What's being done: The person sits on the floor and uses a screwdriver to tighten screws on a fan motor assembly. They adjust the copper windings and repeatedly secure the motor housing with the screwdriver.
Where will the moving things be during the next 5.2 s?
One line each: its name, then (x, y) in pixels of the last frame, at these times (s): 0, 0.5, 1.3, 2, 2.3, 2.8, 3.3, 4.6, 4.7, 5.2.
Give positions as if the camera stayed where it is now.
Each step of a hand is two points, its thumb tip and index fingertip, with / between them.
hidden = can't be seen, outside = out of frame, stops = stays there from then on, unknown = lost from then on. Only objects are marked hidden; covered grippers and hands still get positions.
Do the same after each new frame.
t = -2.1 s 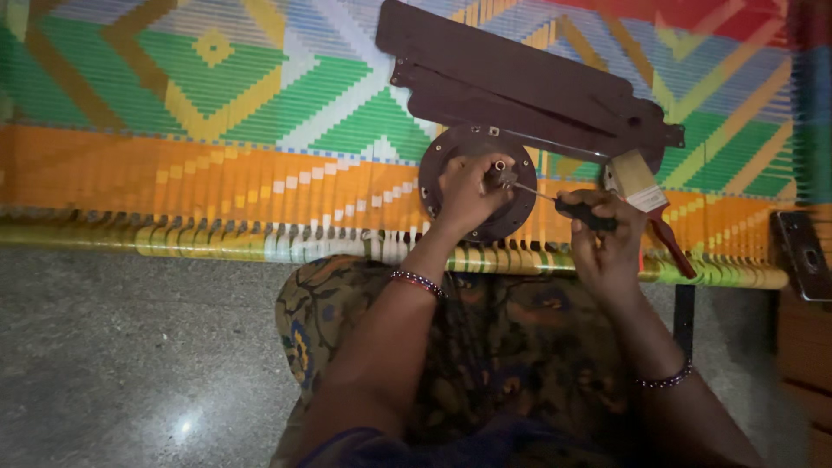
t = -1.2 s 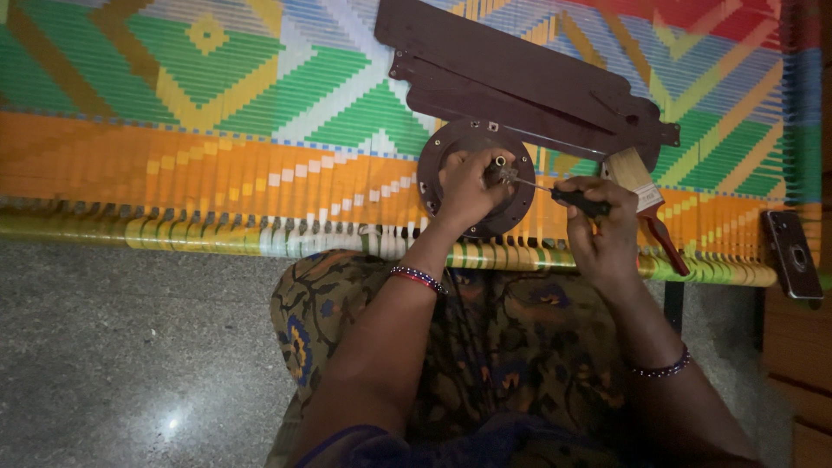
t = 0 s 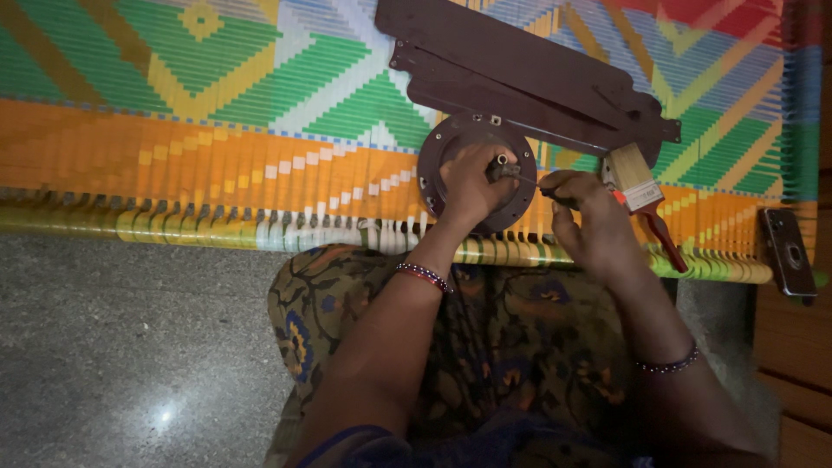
right hand: (555, 205)/(563, 190) (551, 199)/(565, 183) (572, 209)/(587, 199) (566, 210)/(575, 199) (549, 215)/(556, 210) (540, 208)/(557, 205) (530, 198)/(555, 198) (559, 205)/(580, 196) (559, 203)/(580, 198) (555, 204)/(573, 196)

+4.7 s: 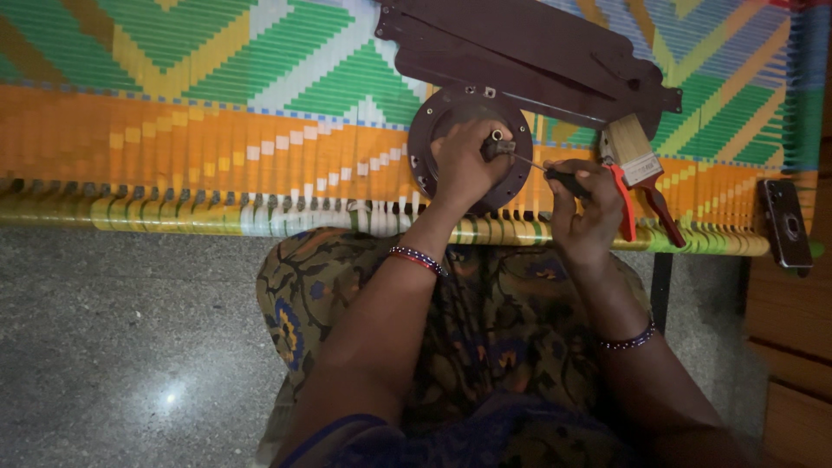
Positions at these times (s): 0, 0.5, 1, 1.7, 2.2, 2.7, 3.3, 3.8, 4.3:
right hand: (555, 178)/(577, 173) (551, 179)/(569, 170) (554, 176)/(572, 164) (548, 169)/(569, 162) (541, 169)/(561, 162) (537, 171)/(565, 163) (540, 171)/(565, 166) (533, 175)/(565, 169) (561, 182)/(591, 176)

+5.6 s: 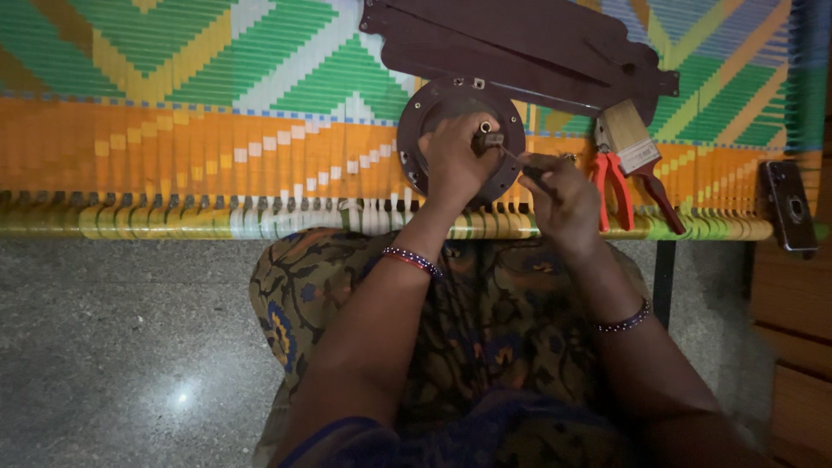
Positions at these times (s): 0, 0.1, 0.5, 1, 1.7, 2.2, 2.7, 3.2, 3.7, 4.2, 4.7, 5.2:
black-handled screwdriver: (530, 170) (532, 167) (536, 166) (610, 159) (549, 185) (536, 173) (527, 171) (528, 170) (523, 172) (505, 186) (511, 184) (504, 183)
white cylindrical capacitor with wires: hidden hidden hidden hidden (461, 148) (461, 146) (459, 147) (466, 159) (460, 156) (453, 134) (451, 126) (448, 127)
left hand: (498, 150)/(495, 126) (499, 149)/(495, 126) (499, 149)/(494, 126) (505, 139)/(491, 105) (451, 125)/(440, 114) (462, 140)/(445, 121) (459, 141)/(445, 134) (461, 138)/(445, 144) (455, 138)/(449, 141) (450, 124)/(439, 106) (444, 128)/(428, 116) (446, 131)/(435, 121)
right hand: (520, 175)/(547, 175) (519, 172)/(547, 170) (524, 168)/(558, 166) (629, 152)/(663, 142) (558, 163)/(568, 131) (524, 163)/(527, 139) (512, 169)/(512, 143) (512, 168)/(513, 143) (506, 170)/(503, 162) (491, 183)/(486, 174) (498, 175)/(506, 139) (488, 181)/(485, 150)

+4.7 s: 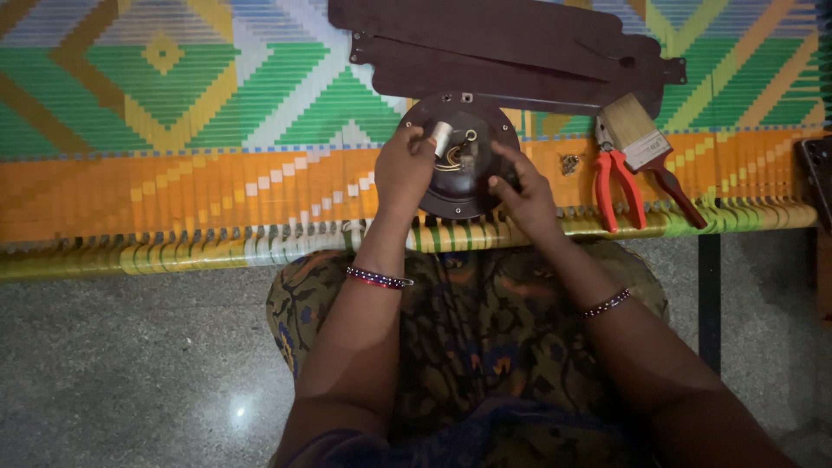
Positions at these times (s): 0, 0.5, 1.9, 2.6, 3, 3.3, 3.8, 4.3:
black-handled screwdriver: (503, 189) (494, 188) (493, 166) (482, 183) (491, 184) hidden hidden hidden
right hand: (489, 180)/(494, 144) (478, 187)/(473, 157) (475, 175)/(482, 130) (466, 186)/(476, 164) (483, 176)/(485, 167) (486, 160)/(486, 148) (488, 157)/(485, 139) (489, 156)/(484, 139)

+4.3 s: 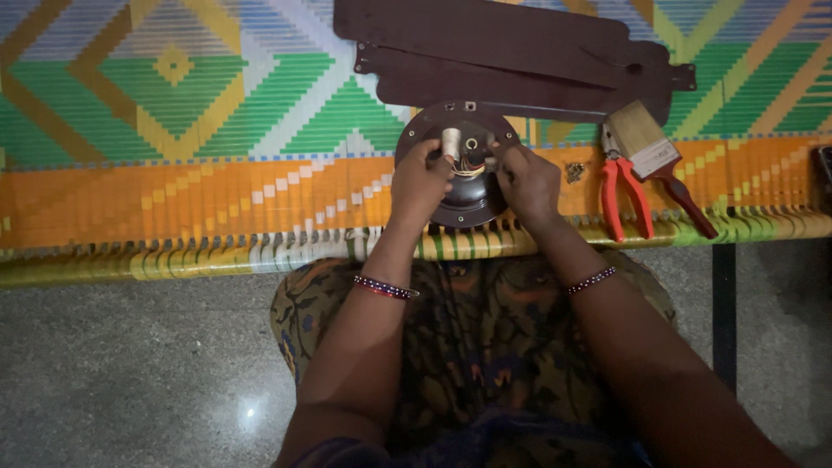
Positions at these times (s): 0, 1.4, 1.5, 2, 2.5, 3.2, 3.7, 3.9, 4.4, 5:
black-handled screwdriver: hidden (506, 167) (513, 166) (514, 176) (508, 176) (509, 173) (505, 174) (506, 174) (504, 176) (567, 178)
white cylindrical capacitor with wires: (451, 144) (443, 146) (447, 152) (453, 165) (458, 177) (463, 178) stops
left hand: (450, 158)/(437, 142) (441, 155)/(444, 133) (442, 158)/(450, 139) (448, 164)/(454, 156) (450, 167)/(458, 169) (440, 155)/(449, 137) (449, 156)/(451, 138) (446, 152)/(449, 135) (450, 157)/(455, 139) (443, 151)/(446, 126)
right hand: (499, 164)/(494, 147) (490, 170)/(487, 129) (494, 166)/(496, 136) (493, 167)/(497, 149) (483, 172)/(490, 141) (482, 173)/(490, 136) (481, 173)/(486, 142) (483, 173)/(487, 140) (482, 177)/(487, 140) (540, 160)/(549, 131)

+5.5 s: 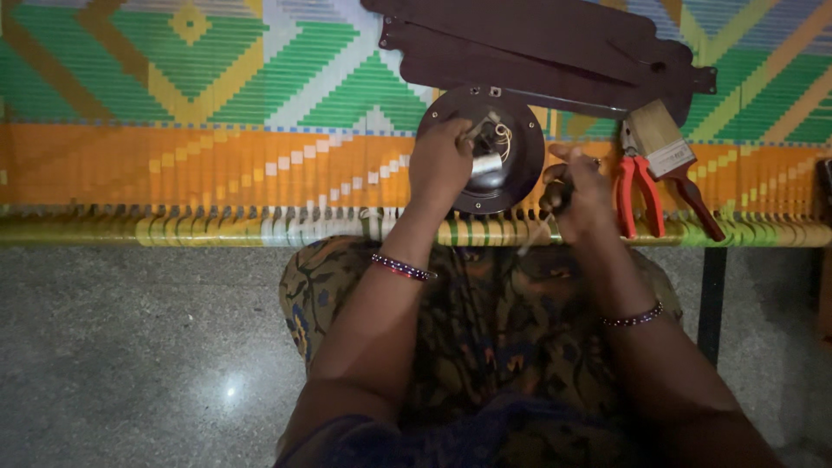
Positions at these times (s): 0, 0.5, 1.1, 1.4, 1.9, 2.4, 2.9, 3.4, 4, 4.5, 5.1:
black-handled screwdriver: (555, 200) (521, 181) (520, 180) (516, 182) (520, 176) (529, 171) (542, 166) (545, 165) (535, 170) (524, 175) (520, 175)
white cylindrical capacitor with wires: (485, 164) (484, 164) (478, 167) (474, 165) (478, 163) (490, 160) (500, 158) (505, 158) (496, 165) (487, 169) (486, 169)
left hand: (467, 138)/(466, 124) (462, 139)/(465, 132) (459, 134)/(461, 126) (457, 133)/(458, 127) (458, 136)/(461, 129) (461, 140)/(461, 133) (457, 139)/(463, 131) (455, 143)/(461, 139) (471, 153)/(468, 154) stops
right hand: (576, 148)/(554, 150) (504, 180)/(504, 164) (496, 181)/(497, 166) (493, 183)/(495, 169) (500, 168)/(498, 165) (506, 167)/(510, 155) (518, 157)/(522, 145) (523, 154)/(525, 136) (510, 164)/(513, 138) (493, 178)/(498, 136) (490, 179)/(497, 146)

